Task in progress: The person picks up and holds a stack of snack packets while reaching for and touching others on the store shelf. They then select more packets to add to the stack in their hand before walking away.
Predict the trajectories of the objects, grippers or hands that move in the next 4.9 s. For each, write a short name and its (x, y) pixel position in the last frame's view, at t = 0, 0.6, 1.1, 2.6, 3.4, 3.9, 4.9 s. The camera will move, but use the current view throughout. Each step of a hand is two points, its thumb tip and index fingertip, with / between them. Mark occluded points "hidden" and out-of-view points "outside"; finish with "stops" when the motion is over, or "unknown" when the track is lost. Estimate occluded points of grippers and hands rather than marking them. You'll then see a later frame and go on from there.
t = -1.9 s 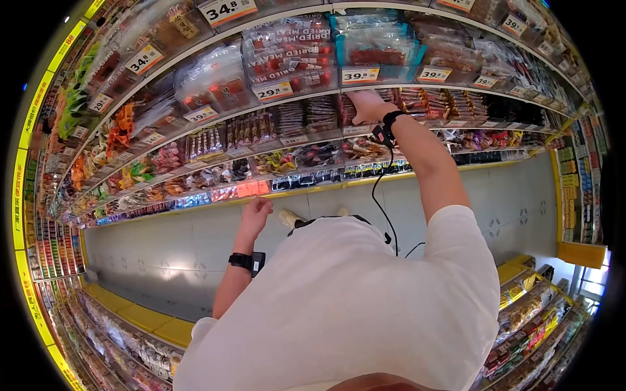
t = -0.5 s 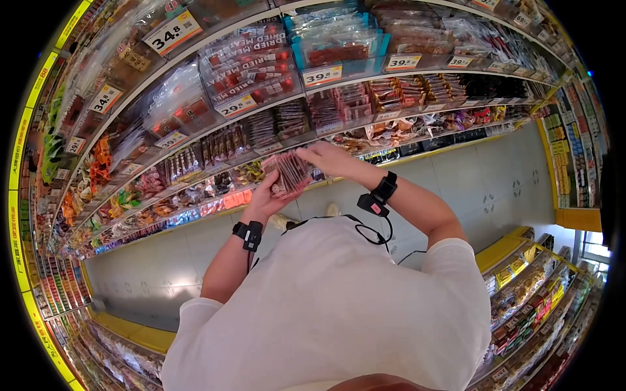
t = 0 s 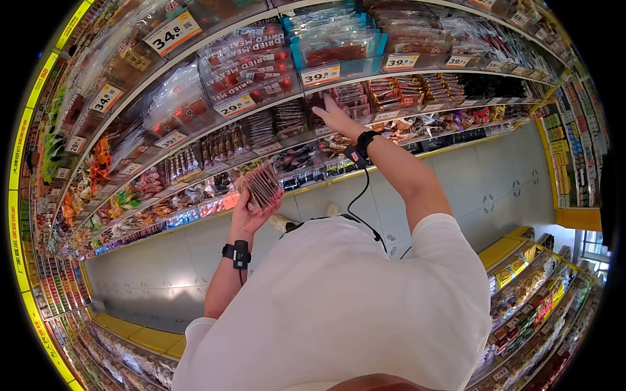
stack of pink snack packets: (260, 185) (257, 191) (287, 171) (250, 202) (265, 182) (289, 174) (256, 200)
left hand: (242, 186)/(262, 175) (236, 192)/(258, 176) (270, 173)/(290, 157) (232, 201)/(251, 189) (255, 179)/(271, 169) (284, 169)/(298, 162) (249, 195)/(260, 188)
right hand: (312, 108)/(324, 92) (313, 114)/(315, 105) (298, 161)/(302, 165) (323, 94)/(321, 90) (306, 142)/(308, 144) (301, 167)/(301, 167) (318, 100)/(318, 94)

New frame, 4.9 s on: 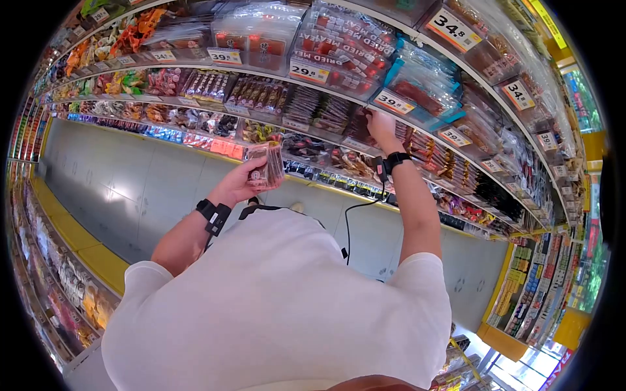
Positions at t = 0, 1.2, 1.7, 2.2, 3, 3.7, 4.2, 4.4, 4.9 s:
stack of pink snack packets: (266, 165) (299, 157) (314, 162) (300, 159) (259, 166) (265, 159) (290, 152) (301, 153) (326, 164)
pink snack packet: hidden hidden (333, 158) (354, 144) hidden hidden hidden hidden hidden
left hand: (263, 157)/(275, 157) (300, 150)/(313, 152) (323, 156)/(332, 152) (303, 151)/(314, 154) (257, 153)/(271, 156) (263, 149)/(276, 150) (289, 142)/(303, 144) (302, 142)/(314, 146) (332, 154)/(341, 157)
right hand: (367, 116)/(370, 111) (333, 156)/(330, 152) (331, 164)/(326, 158) (355, 149)/(353, 151) (363, 114)/(366, 112) (371, 116)/(380, 111) (350, 135)/(350, 134) (338, 148)/(336, 148) (340, 166)/(336, 168)

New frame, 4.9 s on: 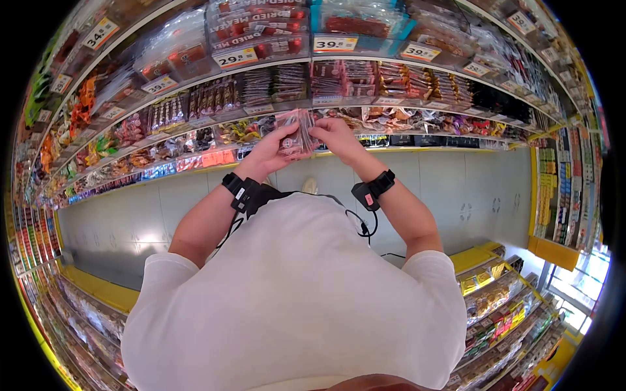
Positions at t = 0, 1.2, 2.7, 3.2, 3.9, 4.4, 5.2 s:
stack of pink snack packets: (294, 134) (229, 128) (317, 109) (361, 111) (320, 115) (261, 122) (250, 117)
pink snack packet: (310, 130) (324, 75) hidden hidden hidden hidden hidden
pink snack packet: hidden hidden hidden hidden (335, 107) (330, 72) hidden
left hand: (293, 122)/(306, 121) (223, 119)/(238, 116) (310, 94)/(323, 95) (354, 99)/(363, 98) (319, 109)/(329, 109) (259, 118)/(270, 117) (247, 113)/(261, 112)
right hand: (309, 130)/(308, 134) (332, 84)/(332, 74) (335, 121)/(339, 90) (362, 133)/(372, 91) (336, 109)/(336, 108) (332, 75)/(335, 74) (321, 74)/(326, 65)

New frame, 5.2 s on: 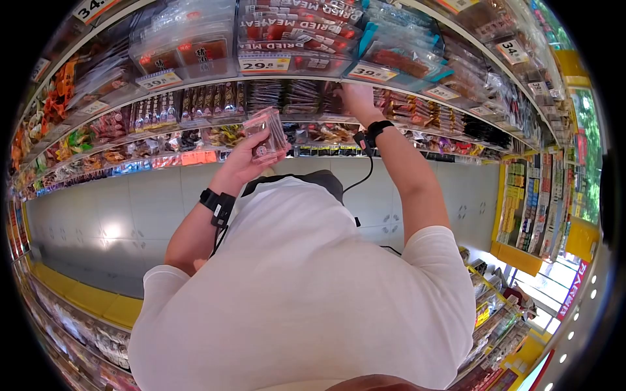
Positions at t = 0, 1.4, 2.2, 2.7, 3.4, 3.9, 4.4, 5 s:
stack of pink snack packets: (266, 134) (306, 138) (263, 139) (260, 139) (290, 130) (316, 133) (312, 134) (279, 137)
pink snack packet: hidden (326, 133) (335, 92) hidden hidden hidden hidden hidden
pink snack packet: hidden hidden hidden hidden hidden (336, 131) (337, 131) (352, 98)
left hand: (264, 129)/(278, 129) (316, 130)/(323, 127) (262, 133)/(273, 132) (260, 134)/(271, 132) (292, 124)/(301, 122) (324, 126)/(330, 125) (321, 127)/(327, 126) (283, 129)/(292, 129)
right hand: (336, 90)/(343, 82) (330, 131)/(328, 132) (342, 94)/(342, 85) (336, 97)/(341, 88) (345, 108)/(347, 107) (335, 132)/(333, 136) (338, 130)/(340, 137) (354, 105)/(358, 102)

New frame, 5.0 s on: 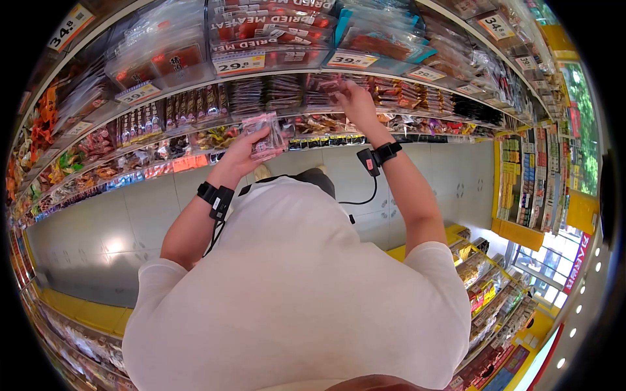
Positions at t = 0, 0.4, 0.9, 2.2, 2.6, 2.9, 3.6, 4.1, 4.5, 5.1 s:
stack of pink snack packets: (264, 135) (252, 140) (250, 142) (292, 125) (289, 126) (268, 133) (252, 142) (254, 140) (271, 131) (293, 126)
pink snack packet: (335, 88) (317, 86) hidden hidden hidden hidden hidden hidden hidden hidden
pink snack packet: hidden hidden hidden (317, 120) (329, 116) (337, 99) (319, 86) hidden hidden hidden
left hand: (267, 127)/(277, 126) (253, 132)/(262, 128) (252, 135)/(261, 130) (301, 117)/(307, 113) (295, 117)/(301, 115) (272, 123)/(280, 123) (251, 131)/(264, 129) (253, 129)/(266, 127) (270, 121)/(280, 117) (302, 115)/(308, 112)
right hand: (337, 94)/(341, 91) (322, 86)/(322, 82) (321, 86)/(326, 80) (322, 120)/(321, 124) (334, 115)/(334, 118) (342, 103)/(345, 99) (324, 90)/(324, 83) (325, 88)/(328, 84) (334, 96)/(338, 92) (320, 123)/(319, 127)

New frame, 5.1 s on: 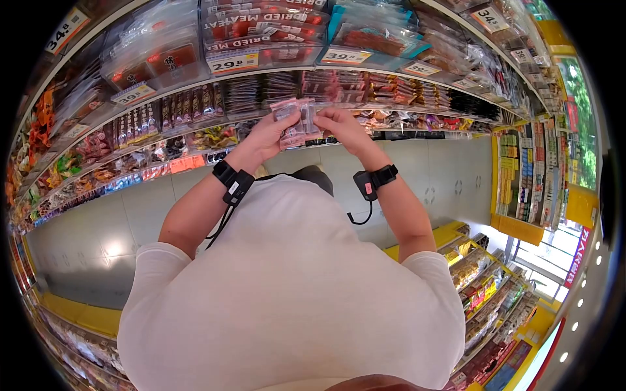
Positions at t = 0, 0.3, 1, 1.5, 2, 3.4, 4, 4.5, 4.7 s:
stack of pink snack packets: (289, 123) (291, 125) (271, 134) (255, 142) (252, 142) (288, 127) (281, 126) (254, 136) (252, 137)
pink snack packet: (309, 117) (314, 119) (334, 97) (321, 86) hidden hidden hidden hidden hidden
pink snack packet: hidden hidden hidden hidden hidden hidden (305, 108) (325, 89) (320, 85)
left hand: (297, 112)/(303, 109) (301, 116)/(306, 113) (272, 124)/(279, 120) (255, 131)/(260, 128) (251, 131)/(259, 129) (293, 113)/(300, 113) (285, 118)/(292, 114) (256, 128)/(261, 124) (254, 131)/(259, 126)
right hand: (315, 119)/(314, 124) (315, 124)/(314, 123) (337, 104)/(339, 103) (322, 90)/(324, 84) (321, 89)/(326, 81) (299, 128)/(298, 129) (311, 108)/(309, 112) (328, 93)/(331, 89) (321, 92)/(324, 86)

